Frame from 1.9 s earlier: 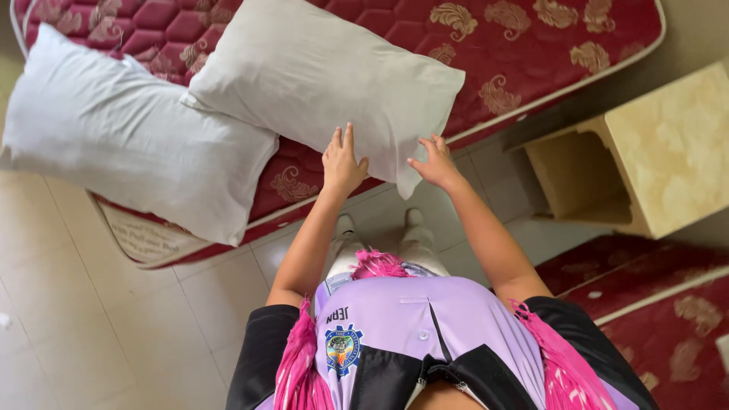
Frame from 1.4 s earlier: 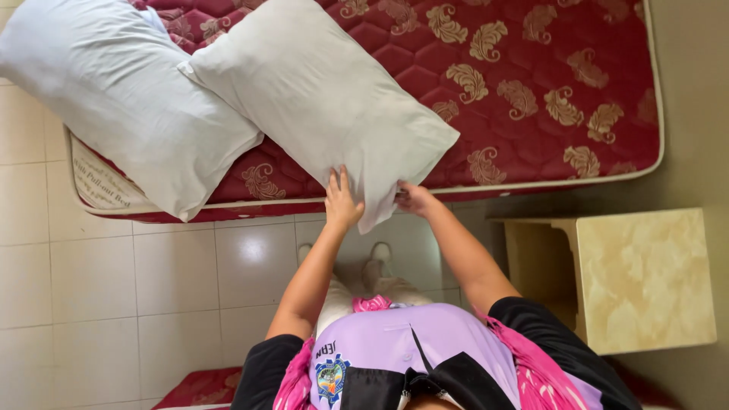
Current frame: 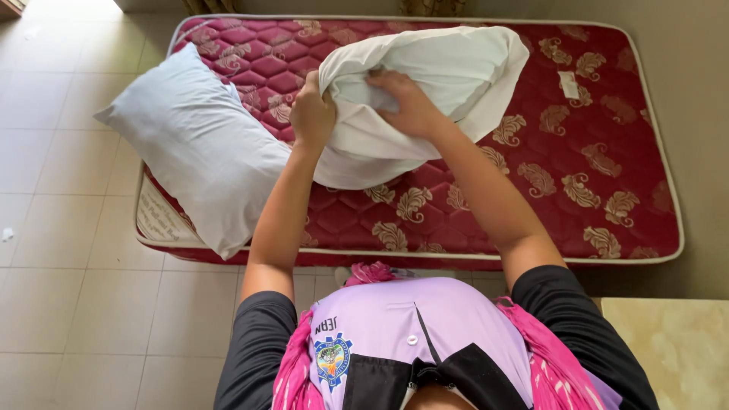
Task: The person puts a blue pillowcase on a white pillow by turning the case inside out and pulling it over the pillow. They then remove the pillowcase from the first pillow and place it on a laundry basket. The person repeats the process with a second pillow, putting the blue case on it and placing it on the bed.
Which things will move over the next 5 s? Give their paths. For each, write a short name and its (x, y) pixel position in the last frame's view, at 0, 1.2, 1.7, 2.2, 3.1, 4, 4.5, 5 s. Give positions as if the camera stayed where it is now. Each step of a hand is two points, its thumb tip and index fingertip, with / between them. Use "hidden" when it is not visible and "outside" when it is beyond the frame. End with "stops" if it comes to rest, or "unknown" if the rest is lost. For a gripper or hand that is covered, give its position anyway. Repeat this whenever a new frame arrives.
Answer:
white pillowcase: (410, 102) (406, 68) (396, 74) (393, 94) (369, 128) (396, 111) (413, 88) (406, 93)
blue pillow with Z pattern: hidden (401, 80) (385, 50) (403, 52) (369, 83) (389, 78) (381, 65) (381, 72)
left hand: (326, 88)/(322, 77) (391, 81)/(372, 24) (339, 29)/(316, 3) (356, 59)/(354, 73) (316, 82)/(308, 82) (342, 70)/(333, 69) (359, 78)/(347, 53) (337, 105)/(325, 88)
right hand: (377, 111)/(372, 76) (394, 43)/(397, 37) (394, 53)/(392, 17) (455, 8)/outside (406, 75)/(394, 84) (431, 56)/(438, 10) (381, 81)/(377, 41) (370, 88)/(374, 68)

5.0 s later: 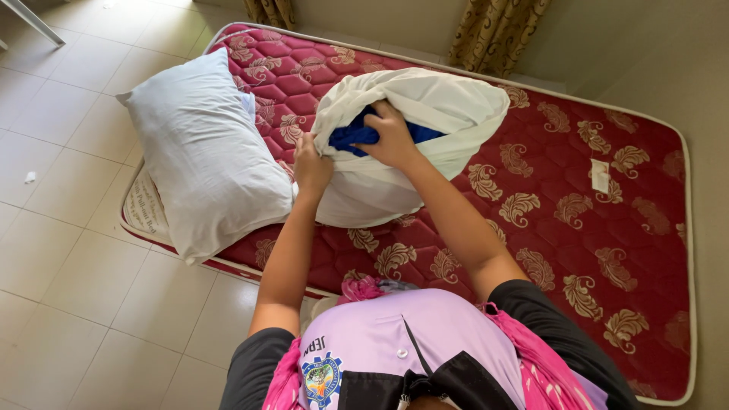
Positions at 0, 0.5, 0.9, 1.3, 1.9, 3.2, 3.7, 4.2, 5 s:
white pillowcase: (404, 154) (415, 133) (420, 143) (419, 151) (414, 177) (397, 192) (394, 197) (396, 192) (387, 201)
blue pillow with Z pattern: (370, 133) (393, 143) (398, 152) (387, 157) (362, 163) (389, 151) (400, 153) (388, 147) (382, 161)
left hand: (324, 152)/(316, 132) (353, 137)/(328, 94) (363, 113)/(350, 100) (351, 109)/(343, 110) (333, 129)/(325, 132) (412, 149)/(400, 136) (408, 146)/(408, 129) (368, 128)/(366, 119) (321, 119)/(326, 113)
right hand: (355, 146)/(364, 128) (373, 158)/(372, 133) (371, 175)/(371, 160) (367, 186)/(374, 184) (387, 168)/(395, 146) (437, 127)/(432, 115) (460, 104)/(459, 107) (470, 110)/(466, 105) (427, 144)/(425, 136)

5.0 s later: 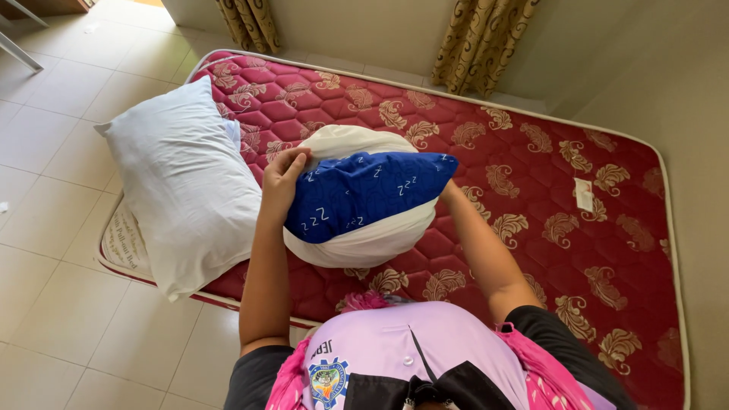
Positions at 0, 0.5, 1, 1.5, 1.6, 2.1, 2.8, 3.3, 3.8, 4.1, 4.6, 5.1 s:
white pillowcase: (374, 233) (375, 237) (377, 240) (373, 240) (367, 243) (363, 238) (376, 219) (376, 221) (367, 225) (359, 226) (347, 234) (355, 217)
blue pillow with Z pattern: (367, 194) (374, 185) (399, 179) (406, 188) (409, 195) (399, 172) (412, 134) (416, 141) (416, 151) (411, 151) (390, 160) (291, 163)
left hand: (302, 157)/(308, 149) (323, 154)/(305, 145) (335, 137)/(332, 143) (324, 152)/(316, 160) (319, 155)/(312, 163) (313, 160)/(301, 157) (369, 193)/(368, 171) (373, 200)/(379, 180) (377, 213)/(381, 176) (375, 229)/(381, 187) (358, 229)/(356, 222) (317, 236)/(310, 226)
right hand: (412, 173)/(410, 165) (437, 133)/(434, 118) (347, 214)/(346, 156) (353, 192)/(373, 194) (354, 217)/(372, 218) (383, 143)/(409, 156) (371, 141)/(401, 102) (385, 186)/(367, 122) (387, 171)/(376, 130) (384, 161)/(374, 125) (368, 171)/(371, 123) (386, 154)/(386, 147)

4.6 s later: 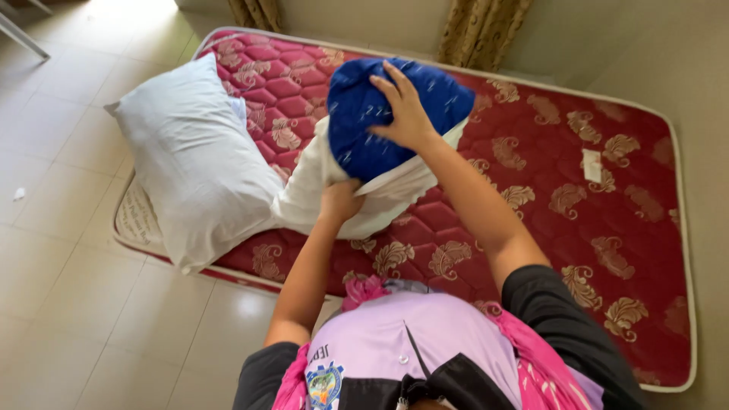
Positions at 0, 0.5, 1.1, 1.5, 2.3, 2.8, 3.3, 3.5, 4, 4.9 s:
white pillowcase: (353, 199) (360, 182) (329, 184) (307, 196) (324, 205) (345, 212) (336, 243) (328, 230) (315, 132) (356, 155)
blue pillow with Z pattern: (393, 116) (297, 132) (260, 127) (199, 140) (194, 153) (208, 160) (212, 196) (221, 198) (226, 163) (226, 168)
left hand: (364, 193)/(361, 187) (323, 203)/(317, 194) (293, 205)/(286, 193) (279, 127)/(242, 80) (241, 111)/(219, 110) (190, 122)/(172, 110) (163, 145)/(183, 152) (135, 144)/(140, 142) (190, 150)/(171, 119) (251, 150)/(244, 129)
right hand: (372, 129)/(374, 78) (390, 115)/(389, 109) (332, 93)/(346, 96) (297, 123)/(313, 107) (347, 138)/(348, 122) (343, 149)/(347, 151) (278, 149)/(281, 152) (273, 134)/(271, 141) (283, 157)/(285, 150) (312, 147)/(296, 130)

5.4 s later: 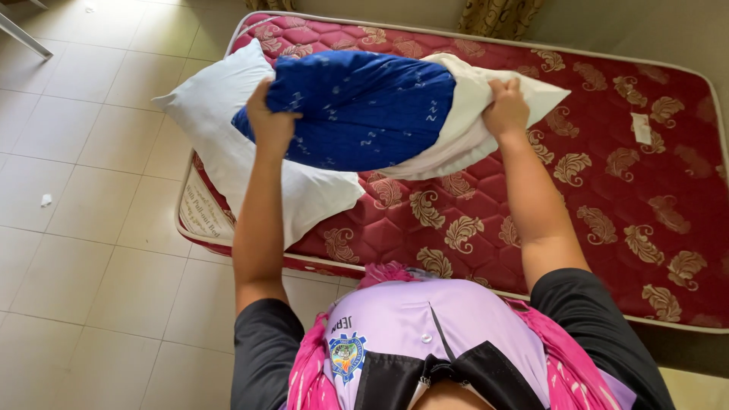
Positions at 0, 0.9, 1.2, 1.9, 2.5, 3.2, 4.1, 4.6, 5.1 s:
white pillowcase: (473, 120) (459, 185) (442, 202) (463, 228) (459, 203) (456, 151) (498, 137) (472, 144) (498, 136)
blue pillow with Z pattern: (351, 110) (344, 175) (342, 192) (380, 177) (374, 159) (318, 154) (353, 132) (309, 128) (370, 133)
left hand: (300, 113)/(290, 88) (267, 162)/(269, 146) (277, 168)/(257, 192) (342, 170)/(347, 156) (338, 151)/(344, 131) (381, 175)/(365, 102) (323, 145)/(315, 130) (310, 129)/(293, 130) (367, 109)/(363, 114)
right hand: (490, 102)/(486, 83) (399, 140)/(404, 132) (390, 169)/(389, 159) (426, 133)/(430, 121) (458, 138)/(462, 133) (404, 121)/(401, 119) (530, 98)/(535, 100) (526, 110)/(523, 105) (545, 113)/(520, 109)

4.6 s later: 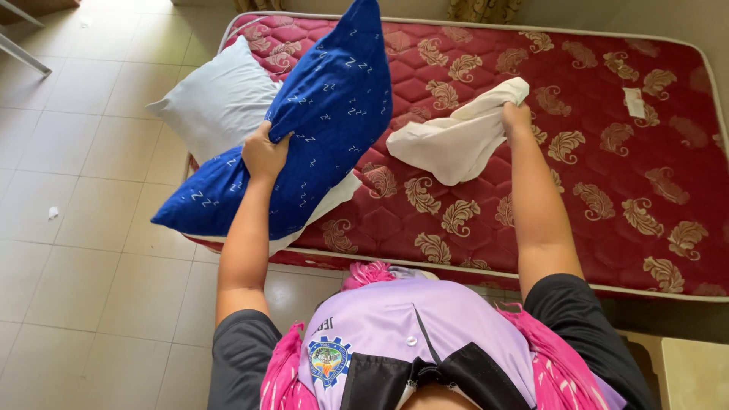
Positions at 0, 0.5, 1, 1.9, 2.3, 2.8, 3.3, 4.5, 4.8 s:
white pillowcase: (458, 137) (480, 126) (597, 108) (391, 181) (256, 269) (158, 316) (34, 291) outside outside
blue pillow with Z pattern: (296, 131) (357, 133) (454, 142) (448, 137) (448, 137) (448, 137) hidden hidden hidden
left hand: (292, 132)/(275, 134) (346, 109)/(343, 114) (423, 135)/(412, 141) (354, 192)/(353, 179) (212, 312)/(212, 284) (142, 399)/(126, 399) (22, 337)/(18, 333) outside outside
right hand: (508, 99)/(506, 95) (524, 101)/(500, 98) (627, 97)/(600, 84) (437, 161)/(420, 156) (297, 246)/(277, 256) (171, 276)/(159, 281) (48, 254)/(40, 261) outside outside

